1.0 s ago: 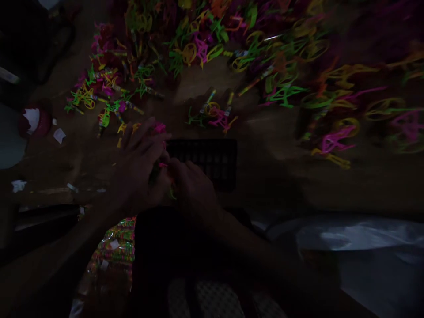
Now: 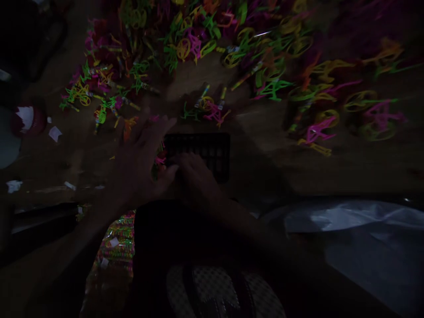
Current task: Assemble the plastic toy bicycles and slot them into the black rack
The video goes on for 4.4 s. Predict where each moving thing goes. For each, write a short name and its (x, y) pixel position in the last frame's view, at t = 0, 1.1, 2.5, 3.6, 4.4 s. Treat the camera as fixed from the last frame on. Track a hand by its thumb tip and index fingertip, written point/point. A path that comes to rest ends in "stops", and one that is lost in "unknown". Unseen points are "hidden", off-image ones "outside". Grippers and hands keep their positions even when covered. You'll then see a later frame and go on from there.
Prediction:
orange and pink toy bicycle: (161, 161) hidden (148, 166) (148, 166) hidden
pink toy bicycle with yellow wheels: (213, 110) (230, 86) (161, 130) (149, 131) (158, 161)
green toy bicycle with dark wheels: (192, 110) (192, 110) (192, 110) (195, 105) (175, 152)
left hand: (171, 163)/(176, 125) (152, 157)/(150, 117) (144, 120)/(152, 120) (159, 129)/(156, 113) (159, 125)/(156, 115)
right hand: (171, 171)/(164, 168) (239, 98)/(227, 99) (163, 135)/(158, 141) (199, 102)/(192, 99) (173, 159)/(174, 168)

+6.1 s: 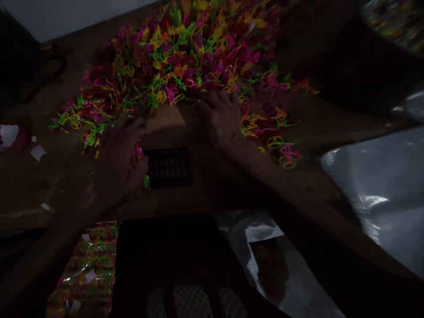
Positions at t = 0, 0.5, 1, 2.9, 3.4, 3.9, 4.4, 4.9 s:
green toy bicycle with yellow handlebar: hidden hidden hidden (147, 120) (172, 173) (161, 181) (162, 185) (177, 179)
left hand: (147, 159)/(153, 137) (146, 165)/(152, 135) (140, 139)/(143, 137) (146, 148)/(145, 148) (150, 149)/(150, 136) (147, 153)/(152, 140) stops
right hand: (197, 113)/(192, 117) (194, 147)/(192, 145) (188, 150)/(184, 146) (150, 129)/(149, 128) (169, 181)/(165, 182) (160, 187)/(153, 188) (160, 191)/(159, 198) (168, 189)/(166, 194)

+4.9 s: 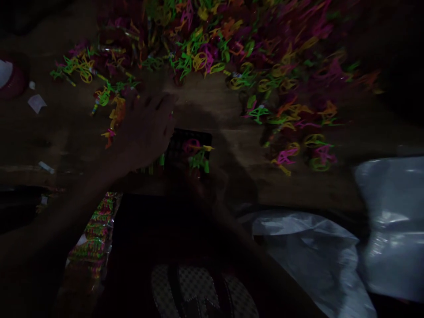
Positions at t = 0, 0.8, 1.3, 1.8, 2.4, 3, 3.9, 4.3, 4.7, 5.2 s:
green toy bicycle with yellow handlebar: (198, 157) (171, 160) hidden hidden hidden hidden hidden hidden hidden hidden
orange toy bicycle with pink wheels: hidden hidden hidden hidden hidden hidden (210, 130) (210, 133) (194, 130) (170, 129)
left hand: (171, 118)/(177, 102) (172, 111)/(173, 92) (168, 137)/(176, 104) (167, 143)/(175, 109) (168, 141)/(175, 111) (166, 143)/(175, 114) (169, 139)/(178, 106) (175, 125)/(176, 95) (168, 124)/(176, 98) (165, 122)/(174, 96)
right hand: (186, 167)/(181, 172) (173, 165)/(164, 163) (169, 168)/(161, 166) (169, 81)/(163, 75) (236, 75)/(232, 87) (172, 55)/(163, 50) (222, 140)/(220, 136) (224, 140)/(213, 126) (189, 135)/(179, 131) (172, 132)/(163, 125)

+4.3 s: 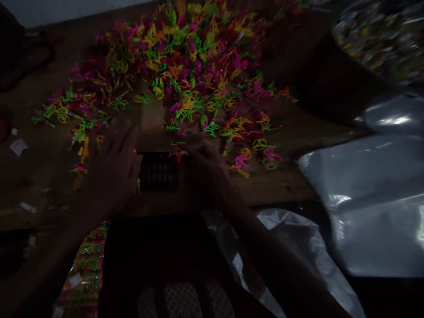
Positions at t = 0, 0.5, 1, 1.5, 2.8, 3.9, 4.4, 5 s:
orange toy bicycle with pink wheels: (178, 153) (161, 154) (143, 154) hidden hidden hidden hidden hidden
left hand: (139, 154)/(138, 130) (135, 154)/(140, 132) (131, 153)/(137, 131) (143, 146)/(150, 146) (142, 150)/(149, 147) (142, 147)/(150, 143) (147, 140)/(150, 137) (166, 125)/(160, 128)
right hand: (190, 158)/(179, 147) (158, 158)/(150, 156) (146, 157)/(137, 151) (147, 159)/(141, 162) unknown

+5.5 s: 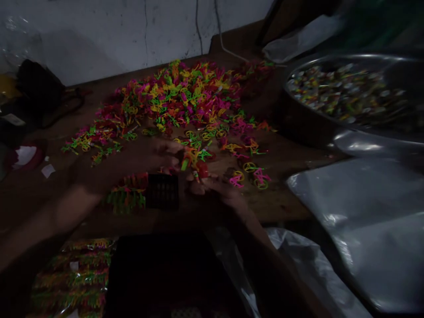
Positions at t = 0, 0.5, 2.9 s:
orange toy bicycle with lime wheels: (192, 160) (185, 164) (174, 187)
left hand: (178, 160)/(187, 160) (181, 170)/(184, 168) (158, 169)/(162, 155)
right hand: (197, 175)/(188, 185) (187, 181)/(185, 186) (174, 197)/(170, 200)

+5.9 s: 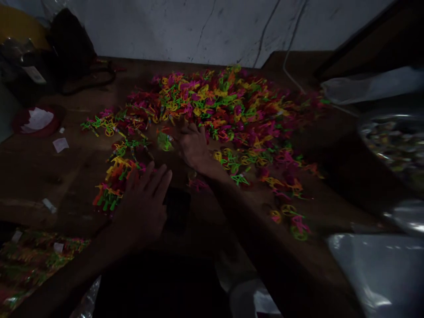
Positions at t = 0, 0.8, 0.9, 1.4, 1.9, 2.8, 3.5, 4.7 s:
green toy bicycle with orange handlebar: (165, 140) (184, 183) (177, 182) (165, 182) hidden hidden hidden hidden
green toy bicycle with pink wheels: hidden hidden hidden hidden hidden (181, 175) (191, 202) (172, 216)
left hand: (163, 200)/(171, 171) (163, 174)/(167, 172) (163, 174)/(167, 173) (163, 173)/(166, 175) (168, 182)/(170, 182) (160, 181)/(162, 180) (164, 185)/(172, 168) unknown
right hand: (170, 142)/(170, 145) (179, 193)/(173, 191) (174, 190)/(168, 190) (168, 188)/(160, 188) (175, 183)/(166, 181) (184, 188)/(184, 187) (181, 212)/(181, 220) (167, 216)/(162, 210)

